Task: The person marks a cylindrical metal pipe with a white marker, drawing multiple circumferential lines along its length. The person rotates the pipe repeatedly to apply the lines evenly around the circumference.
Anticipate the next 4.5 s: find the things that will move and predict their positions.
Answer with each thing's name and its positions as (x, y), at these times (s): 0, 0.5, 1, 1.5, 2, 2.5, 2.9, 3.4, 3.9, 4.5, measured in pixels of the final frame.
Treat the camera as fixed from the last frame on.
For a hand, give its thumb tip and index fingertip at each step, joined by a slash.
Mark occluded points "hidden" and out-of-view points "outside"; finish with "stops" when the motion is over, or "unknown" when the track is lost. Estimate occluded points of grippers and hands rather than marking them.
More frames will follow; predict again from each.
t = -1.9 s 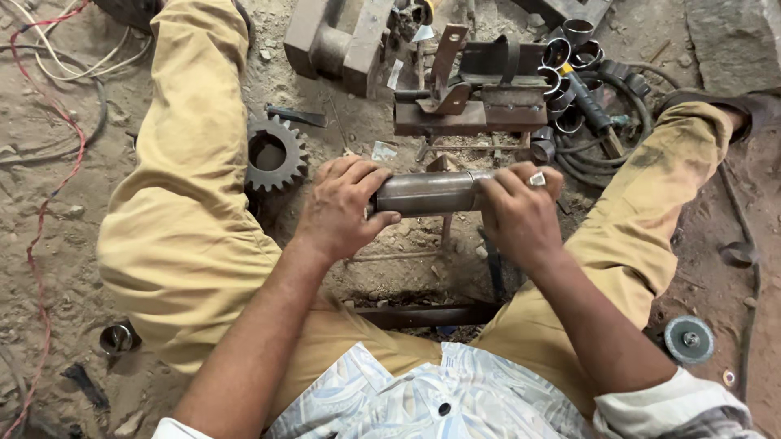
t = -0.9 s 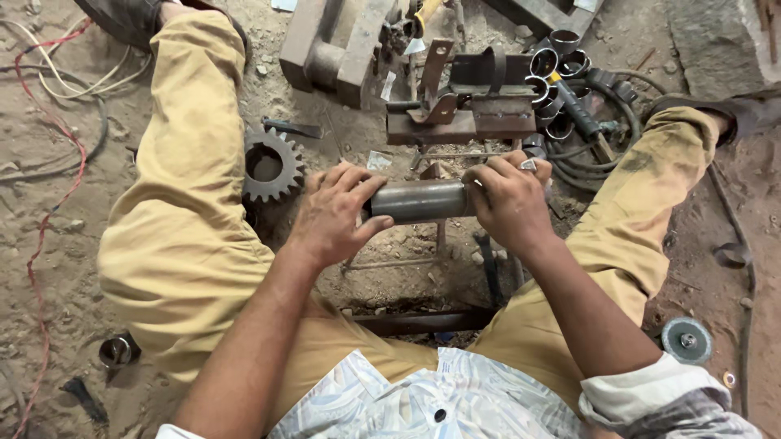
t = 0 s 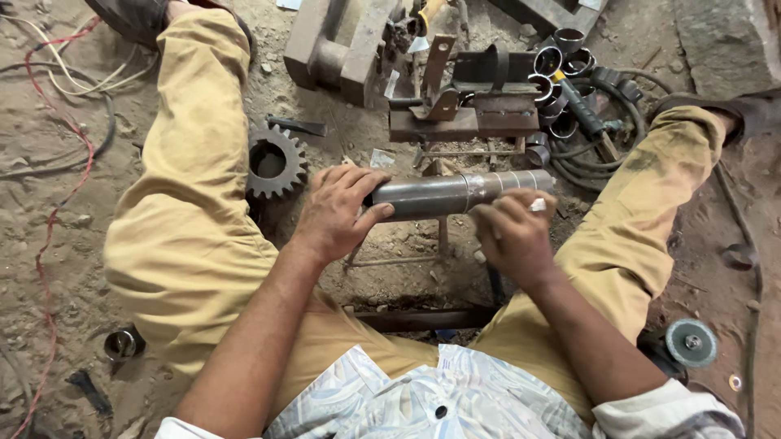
steel pipe with white lines: (460, 194) (446, 198) (442, 194) (454, 192) (453, 190) (458, 191) (459, 192) (464, 192) (458, 192) (458, 195)
left hand: (392, 209)/(386, 171) (383, 211)/(375, 172) (442, 234)/(459, 169) (452, 220)/(444, 190) (429, 220)/(427, 163) (432, 221)/(435, 163) (441, 214)/(437, 164) (448, 220)/(443, 165) (441, 233)/(437, 166) (435, 221)/(435, 175)
right hand: (473, 217)/(474, 214) (513, 168)/(510, 165) (525, 163)/(522, 157) (555, 171)/(560, 164) (553, 167)/(554, 160) (555, 169)/(555, 161) (555, 171)/(557, 164) (561, 176)/(563, 169) stops

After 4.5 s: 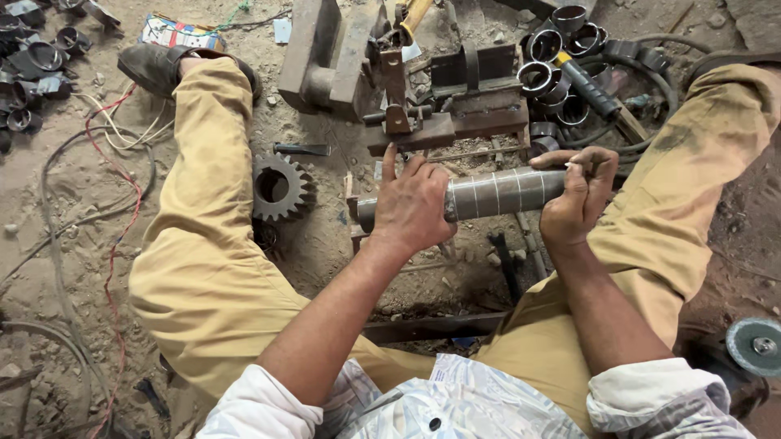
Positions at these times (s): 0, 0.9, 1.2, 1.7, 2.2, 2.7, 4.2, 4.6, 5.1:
left hand: (446, 228)/(438, 183) (440, 225)/(437, 198) (440, 226)/(437, 196) (441, 226)/(436, 202) (453, 238)/(439, 170) (390, 241)/(383, 194) (403, 237)/(394, 196) (406, 234)/(398, 193) (410, 230)/(396, 190)
right hand: (576, 166)/(578, 157) (578, 171)/(580, 160) (579, 171)/(581, 160) (578, 171)/(581, 159) (576, 165)/(577, 156) (569, 164)/(568, 154) (464, 188)/(459, 177) (465, 198)/(461, 186) (462, 200)/(457, 186)

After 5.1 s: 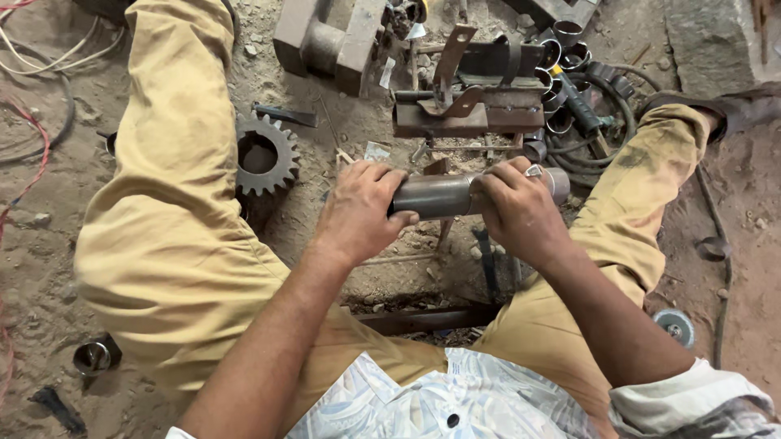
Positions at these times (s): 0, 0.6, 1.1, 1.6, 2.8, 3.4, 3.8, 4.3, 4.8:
left hand: (415, 222)/(400, 177) (392, 215)/(404, 176) (401, 219)/(405, 186) (406, 220)/(401, 178) (406, 234)/(394, 190) (403, 234)/(393, 188) (407, 226)/(398, 180) stops
right hand: (479, 199)/(477, 185) (478, 196)/(473, 178) (475, 179)/(475, 169) (470, 182)/(471, 173) (524, 189)/(528, 181) (471, 184)/(468, 176) (477, 187)/(470, 177) stops

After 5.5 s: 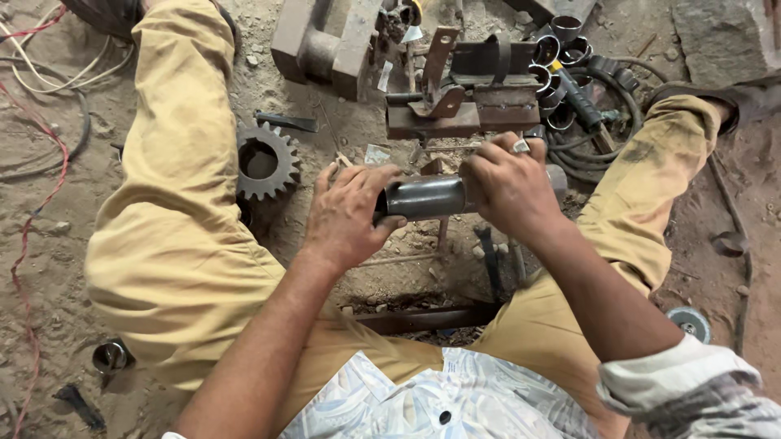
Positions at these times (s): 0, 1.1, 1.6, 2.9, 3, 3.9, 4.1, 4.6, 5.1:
steel pipe with white lines: (472, 191) (472, 187) (471, 190) (465, 188) (459, 190) (452, 199) (462, 196) (459, 192) (440, 191)
small white chalk marker: hidden hidden hidden hidden hidden (541, 176) (557, 176) (567, 176) hidden
left hand: (404, 224)/(397, 171) (398, 208)/(395, 171) (410, 219)/(392, 172) (400, 215)/(383, 170) (395, 218)/(377, 172) (373, 233)/(372, 169) (402, 243)/(396, 169) (435, 224)/(426, 166) (425, 221)/(428, 165)
right hand: (468, 174)/(469, 168) (473, 188)/(469, 174) (465, 174)/(464, 168) (490, 211)/(490, 214) (530, 176)/(534, 176) (544, 180)/(546, 167) (558, 182)/(562, 169) (569, 179)/(572, 169) (524, 172)/(521, 162)

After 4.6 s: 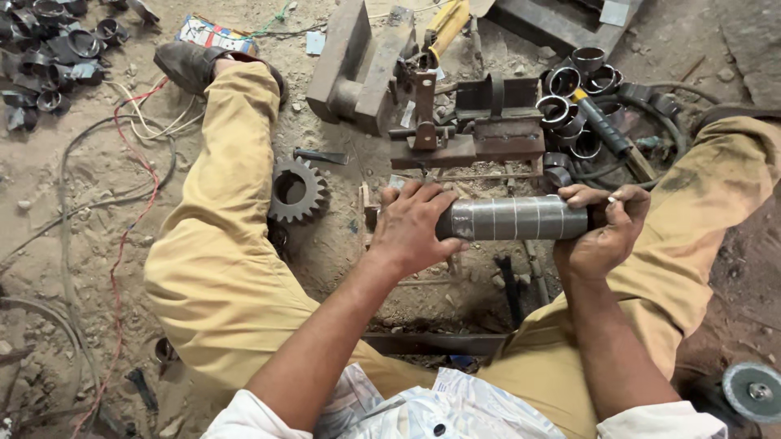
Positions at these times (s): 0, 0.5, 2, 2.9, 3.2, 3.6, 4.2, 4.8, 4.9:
small white chalk marker: (611, 200) hidden (583, 199) (597, 205) stops
left hand: (461, 251)/(452, 196) (459, 249)/(455, 195) (464, 257)/(467, 195) (439, 233)/(445, 217) (440, 241)/(449, 215) (429, 224)/(442, 199) (449, 243)/(445, 190) stops
right hand: (614, 204)/(618, 192) (578, 198)/(575, 188) (590, 203)/(592, 191) (603, 209)/(609, 198) (605, 212)/(608, 202) (605, 209)/(607, 199) (606, 211)/(613, 196) stops

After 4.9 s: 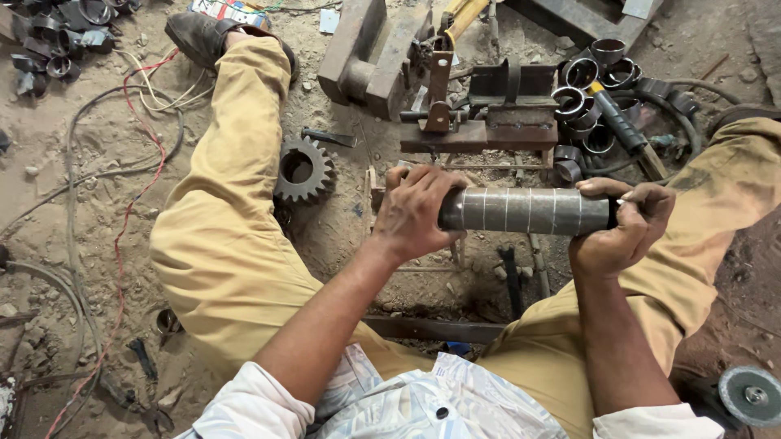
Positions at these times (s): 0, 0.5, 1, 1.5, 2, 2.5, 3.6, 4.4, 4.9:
small white chalk marker: (620, 202) (621, 204) (621, 204) (618, 200) (606, 191) (617, 199) (623, 205) stops
left hand: (460, 236)/(461, 184) (460, 238)/(470, 163) (456, 236)/(473, 166) (458, 234)/(464, 179) stops
right hand: (625, 208)/(635, 194) (627, 209)/(634, 197) (627, 210)/(633, 198) (625, 203)/(628, 193) (613, 194)/(613, 181) (624, 202)/(628, 191) (632, 210)/(636, 197) stops

